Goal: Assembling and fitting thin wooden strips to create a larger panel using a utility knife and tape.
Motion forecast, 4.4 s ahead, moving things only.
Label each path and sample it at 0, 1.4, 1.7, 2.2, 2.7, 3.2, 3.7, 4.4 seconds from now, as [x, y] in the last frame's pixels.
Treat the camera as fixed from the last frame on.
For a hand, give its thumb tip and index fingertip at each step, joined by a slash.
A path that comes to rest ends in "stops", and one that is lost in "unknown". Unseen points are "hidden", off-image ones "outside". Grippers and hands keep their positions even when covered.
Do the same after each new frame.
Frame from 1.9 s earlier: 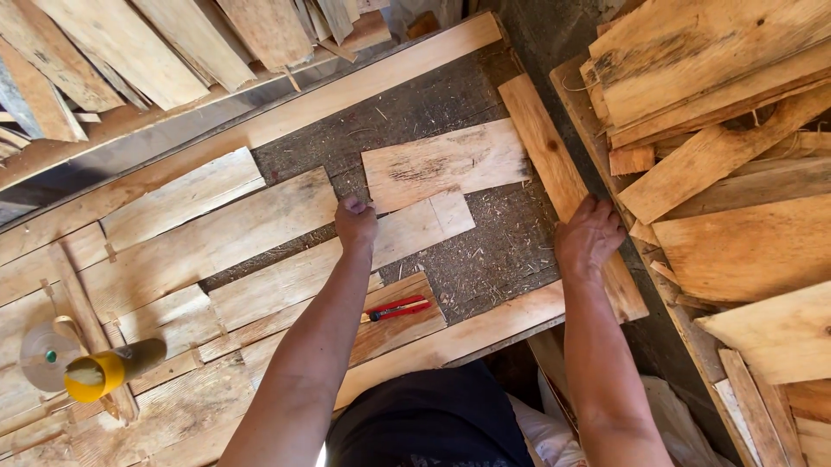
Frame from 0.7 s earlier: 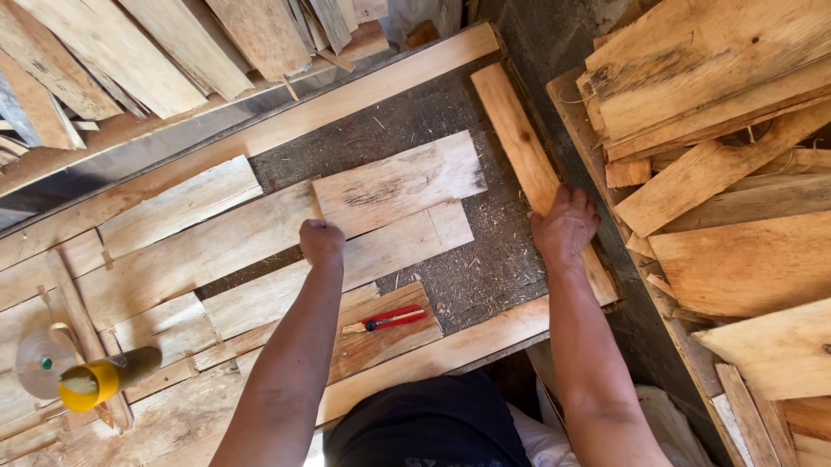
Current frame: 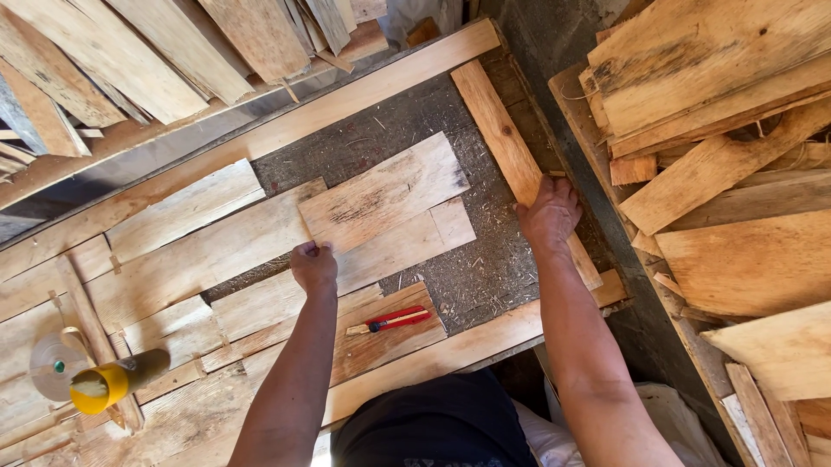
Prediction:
long narrow wooden strip with a knot: [526, 176] [525, 154] stops
wide dark-stained veneer piece: [384, 193] [397, 175] stops
red utility knife: [391, 320] [391, 320] [391, 320] [391, 320] [391, 320] [423, 299] [583, 313] [623, 282]
left hand: [326, 242]/[315, 245] [369, 313]/[357, 300] [386, 370]/[382, 356] [383, 374]/[380, 366] [370, 373]/[369, 367] [368, 310]/[365, 300] [538, 269]/[563, 255] [585, 257]/[619, 252]
right hand: [519, 207]/[551, 173] [509, 267]/[522, 250] [514, 311]/[523, 291] [520, 317]/[525, 296] [406, 321]/[401, 308] [441, 315]/[440, 304] [585, 311]/[581, 303] [605, 288]/[648, 283]

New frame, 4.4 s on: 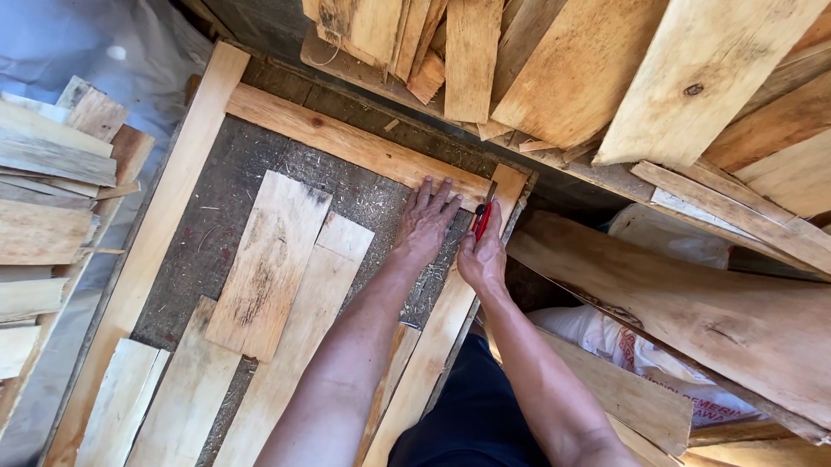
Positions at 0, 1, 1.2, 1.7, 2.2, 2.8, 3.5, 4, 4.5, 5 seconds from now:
long narrow wooden strip with a knot: [361, 147] [353, 141] [354, 145] [357, 198] [251, 361] [224, 438] [201, 455] outside stops
red utility knife: [482, 218] [481, 215] [482, 220] [503, 253] [392, 273] [307, 289] [315, 282] [315, 279] [321, 281] [326, 283]
left hand: [438, 222]/[461, 193] [397, 163]/[423, 144] [398, 168]/[420, 151] [391, 222]/[412, 193] [259, 363]/[253, 328] [236, 414]/[203, 396] [287, 363]/[271, 338] [291, 358]/[272, 337] [288, 357]/[263, 334] [287, 360]/[259, 335]
right hand: [473, 236]/[502, 200] [473, 231]/[500, 196] [474, 238]/[499, 202] [481, 281]/[505, 242] [367, 327]/[352, 283] [289, 354]/[248, 325] [290, 344]/[261, 323] [290, 343]/[265, 320] [298, 343]/[267, 321] [297, 346]/[275, 323]

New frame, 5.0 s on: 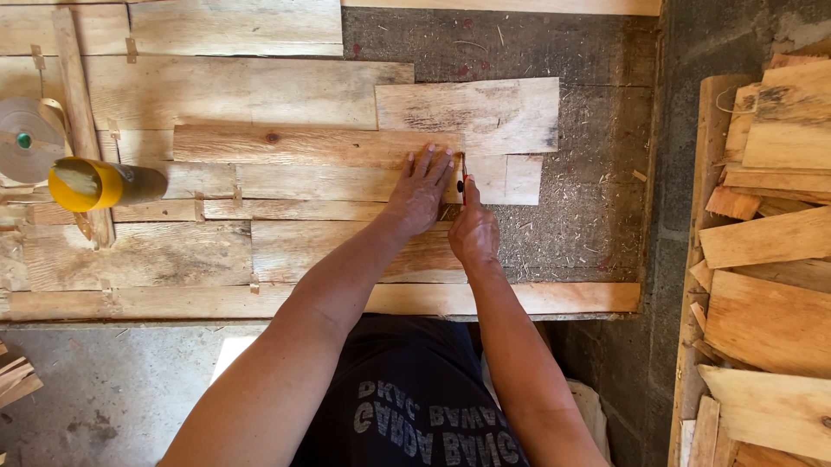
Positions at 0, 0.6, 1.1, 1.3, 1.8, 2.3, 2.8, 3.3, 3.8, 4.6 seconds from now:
red utility knife: [462, 184] [459, 189] [460, 194] [460, 195] [467, 168] [464, 164] [462, 162] [464, 169] [466, 180] [462, 203]
right hand: [464, 210]/[473, 178] [462, 216]/[471, 184] [463, 218]/[472, 188] [463, 218]/[469, 189] [470, 193]/[481, 159] [465, 186]/[475, 153] [466, 184]/[471, 153] [468, 190]/[474, 159] [468, 202]/[475, 169] [469, 227]/[475, 195]

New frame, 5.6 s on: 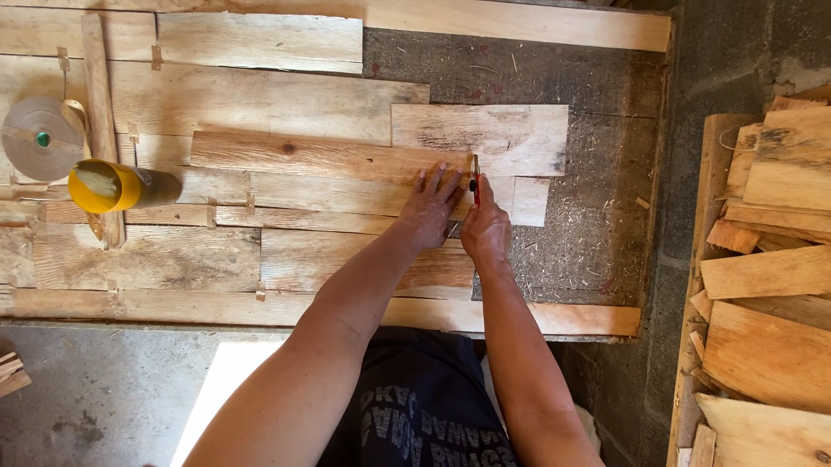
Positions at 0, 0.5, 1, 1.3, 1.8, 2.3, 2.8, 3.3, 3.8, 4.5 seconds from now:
red utility knife: [475, 185] [476, 185] [477, 184] [476, 191] [475, 202] [473, 219] [474, 184] [473, 187] [471, 186] [476, 192]
right hand: [476, 207]/[487, 176] [477, 208]/[487, 176] [481, 206]/[487, 175] [481, 210]/[485, 181] [477, 223]/[482, 193] [478, 240]/[482, 209] [473, 207]/[486, 175] [473, 209]/[485, 179] [474, 208]/[484, 178] [475, 214]/[480, 184]

